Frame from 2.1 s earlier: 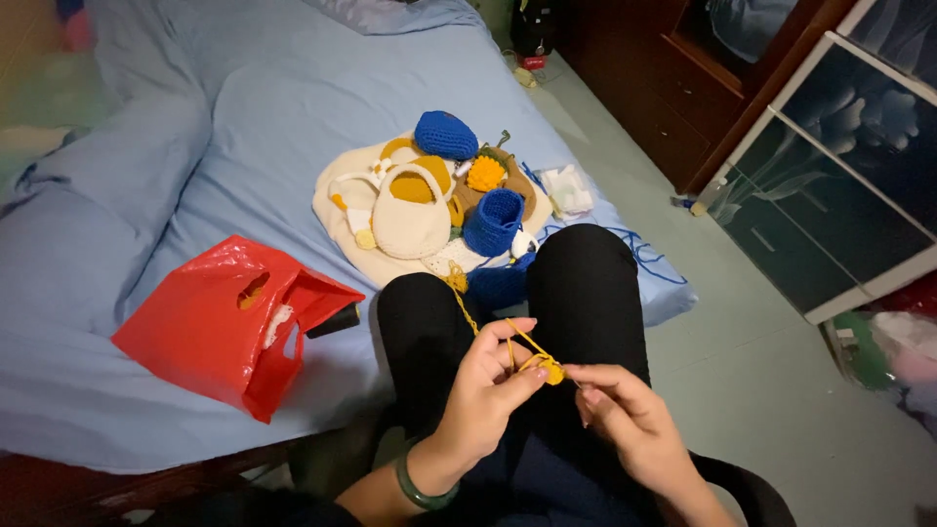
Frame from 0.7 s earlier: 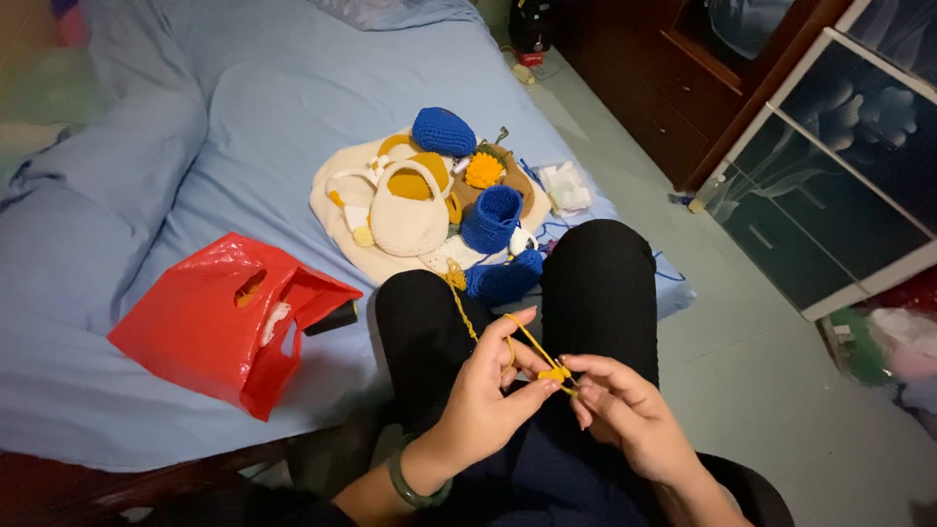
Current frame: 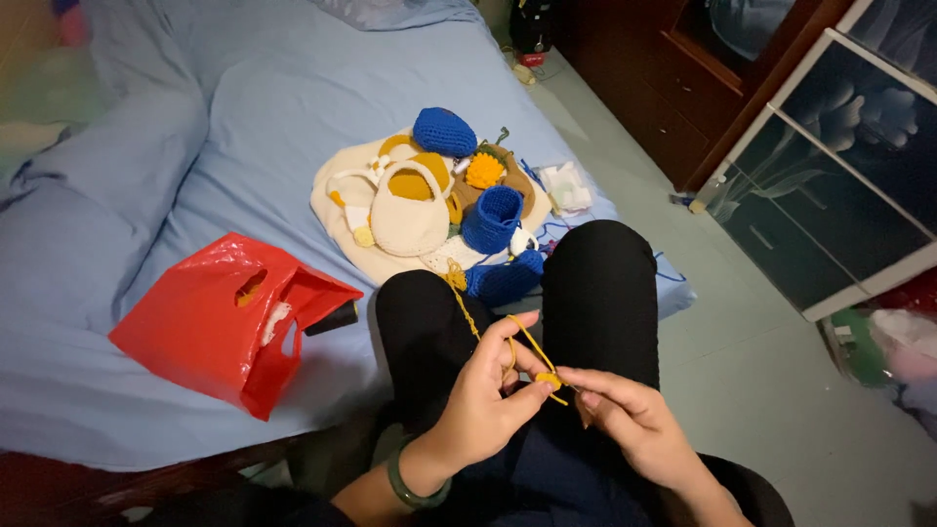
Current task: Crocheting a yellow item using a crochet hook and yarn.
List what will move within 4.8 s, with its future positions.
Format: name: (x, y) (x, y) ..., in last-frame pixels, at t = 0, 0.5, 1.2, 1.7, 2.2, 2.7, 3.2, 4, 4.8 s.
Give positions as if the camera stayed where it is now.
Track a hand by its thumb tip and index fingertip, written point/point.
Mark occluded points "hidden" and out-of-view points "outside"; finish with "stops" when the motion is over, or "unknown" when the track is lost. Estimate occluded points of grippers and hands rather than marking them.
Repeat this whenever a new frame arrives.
small yellow crochet piece with yarn: (549, 381) (547, 378) (545, 367) (541, 358) (544, 363) (542, 367) (544, 369) (553, 373) (543, 370)
left hand: (550, 384)/(535, 319) (547, 381)/(534, 320) (548, 372)/(522, 318) (545, 365)/(512, 310) (548, 369)/(512, 314) (545, 374)/(512, 325) (543, 377)/(513, 330) (552, 377)/(523, 304) (540, 374)/(515, 303)
right hand: (588, 397)/(559, 374) (587, 404)/(555, 375) (578, 395)/(554, 358) (571, 392)/(554, 354) (567, 395)/(556, 357) (567, 400)/(556, 361) (569, 400)/(558, 362) (572, 389)/(573, 368) (582, 397)/(580, 391)

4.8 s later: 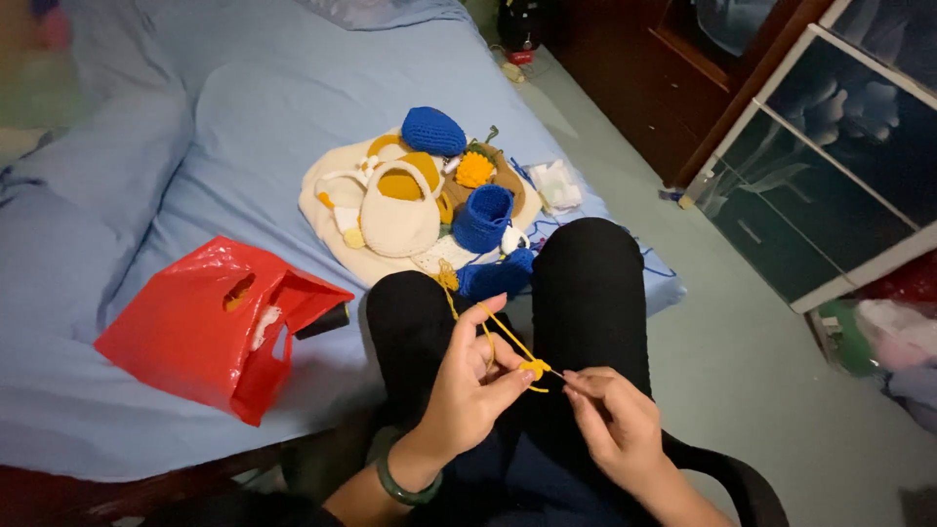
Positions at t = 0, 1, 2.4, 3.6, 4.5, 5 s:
small yellow crochet piece with yarn: (534, 369) (544, 375) (547, 374) (545, 379) (562, 375) (546, 371)
left hand: (531, 373)/(504, 302) (549, 398)/(547, 330) (547, 378)/(539, 316) (540, 381)/(543, 329) (556, 381)/(559, 332) (547, 376)/(544, 325)
right hand: (573, 395)/(571, 389) (578, 396)/(556, 362) (569, 388)/(567, 359) (582, 396)/(556, 356) (573, 389)/(562, 363) (578, 398)/(587, 360)

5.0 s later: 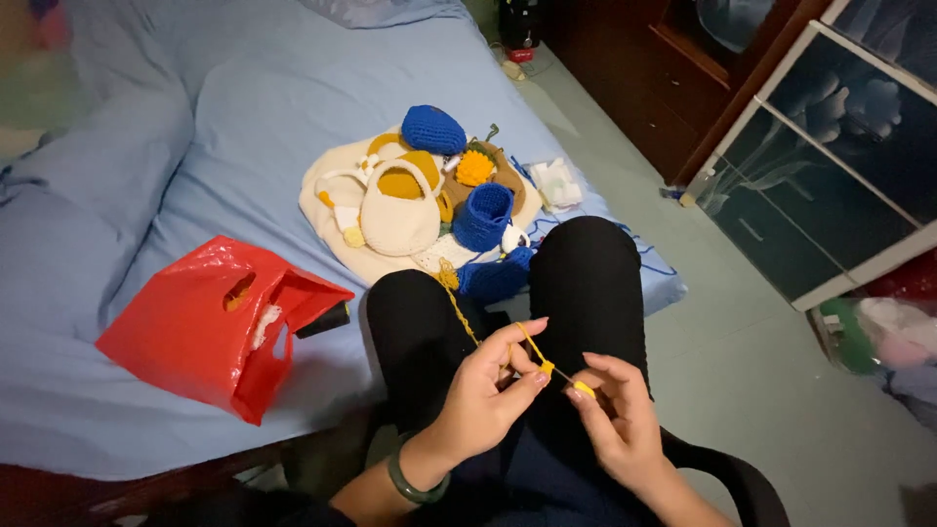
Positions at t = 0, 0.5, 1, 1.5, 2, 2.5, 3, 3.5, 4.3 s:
small yellow crochet piece with yarn: (545, 369) (541, 375) (542, 381) (546, 386) (552, 376) (537, 378) (551, 377) (562, 372) (563, 378)
left hand: (546, 375)/(543, 323) (541, 374)/(547, 330) (550, 401)/(562, 339) (551, 390)/(556, 375) (553, 383)/(555, 328) (542, 384)/(554, 332) (556, 385)/(568, 340) (541, 392)/(564, 341) (556, 393)/(560, 357)
right hand: (577, 396)/(586, 358) (585, 404)/(585, 363) (585, 397)/(556, 368) (579, 399)/(553, 380) (574, 397)/(578, 369) (576, 405)/(586, 369) (580, 387)/(554, 364) (590, 376)/(567, 350) (567, 380)/(576, 392)

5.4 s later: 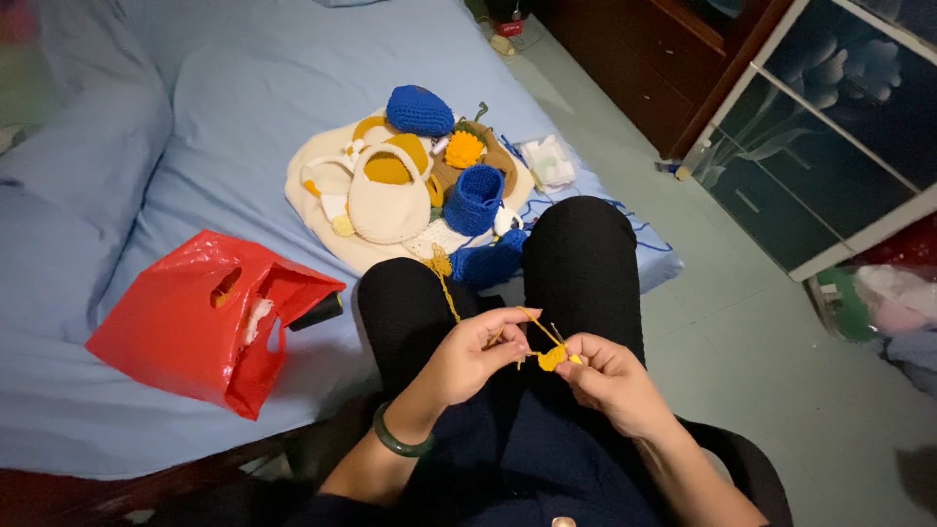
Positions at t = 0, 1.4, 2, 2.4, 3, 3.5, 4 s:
small yellow crochet piece with yarn: (552, 357) (540, 357) (541, 356) (534, 357) (525, 361) (533, 348) (532, 355)
crochet hook with yellow handle: (572, 356) (566, 373) stops
left hand: (526, 348)/(538, 315) (540, 365)/(540, 307) (540, 358)/(534, 302) (536, 358)/(535, 303) (528, 358)/(538, 311) (538, 361)/(539, 312) (538, 370)/(544, 316)
right hand: (558, 366)/(564, 371) (560, 374)/(543, 353) (567, 368)/(563, 345) (572, 377)/(573, 345) (565, 380)/(564, 339) (582, 372)/(559, 333) (576, 374)/(552, 343)

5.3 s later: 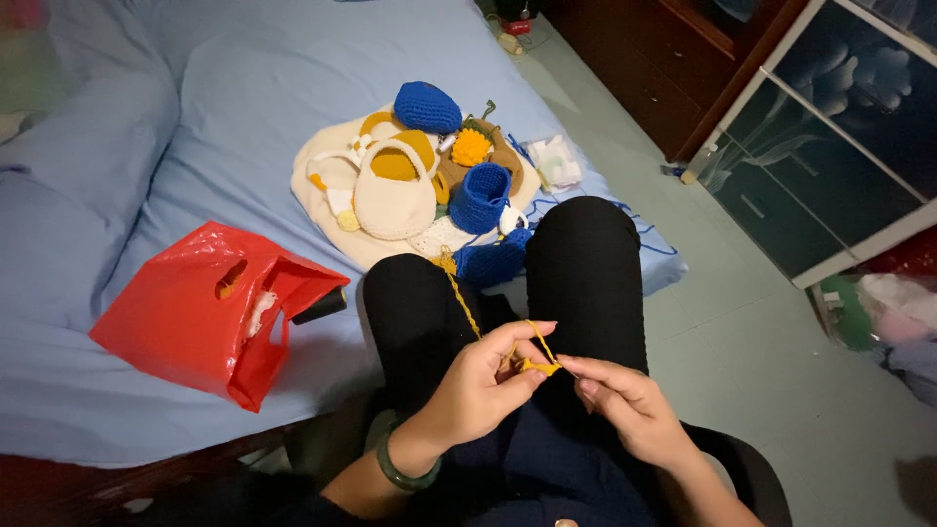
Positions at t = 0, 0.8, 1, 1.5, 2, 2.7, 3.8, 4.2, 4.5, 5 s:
left hand: (544, 373)/(554, 330) (540, 369)/(555, 335) (538, 370)/(555, 335) (540, 370)/(553, 332) (542, 366)/(546, 323) (536, 356)/(544, 329) (540, 364)/(545, 328) stops

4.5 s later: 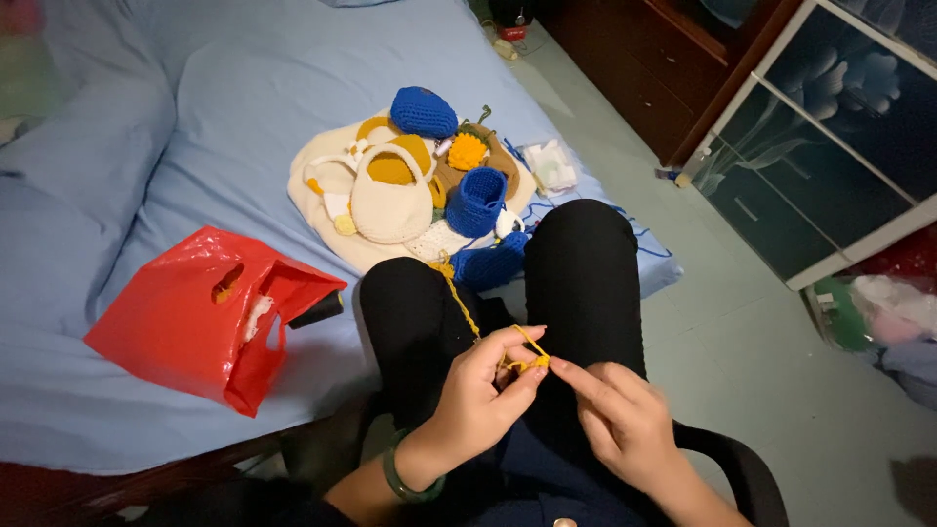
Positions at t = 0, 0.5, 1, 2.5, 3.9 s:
right hand: (586, 387)/(559, 364) (580, 391)/(557, 365) (572, 391)/(555, 365) (586, 387)/(555, 356) (578, 397)/(585, 339)

